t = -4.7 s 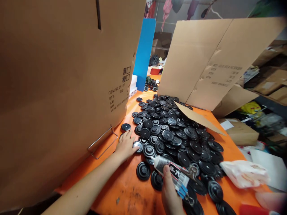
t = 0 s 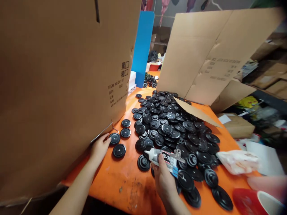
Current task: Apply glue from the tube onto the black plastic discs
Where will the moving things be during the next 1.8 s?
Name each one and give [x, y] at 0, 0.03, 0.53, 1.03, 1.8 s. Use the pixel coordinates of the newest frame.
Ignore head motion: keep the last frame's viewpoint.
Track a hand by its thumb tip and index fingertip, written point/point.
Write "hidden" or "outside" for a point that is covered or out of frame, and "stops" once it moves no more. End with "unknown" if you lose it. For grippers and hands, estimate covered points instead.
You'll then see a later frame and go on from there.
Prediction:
glue tube with binder clips: [164, 159] [164, 159] [148, 167] [145, 164] [153, 166]
left hand: [112, 137]/[112, 133] [113, 138]/[112, 134] [152, 159]/[152, 161] [151, 158]/[150, 160] [155, 157]/[158, 160]

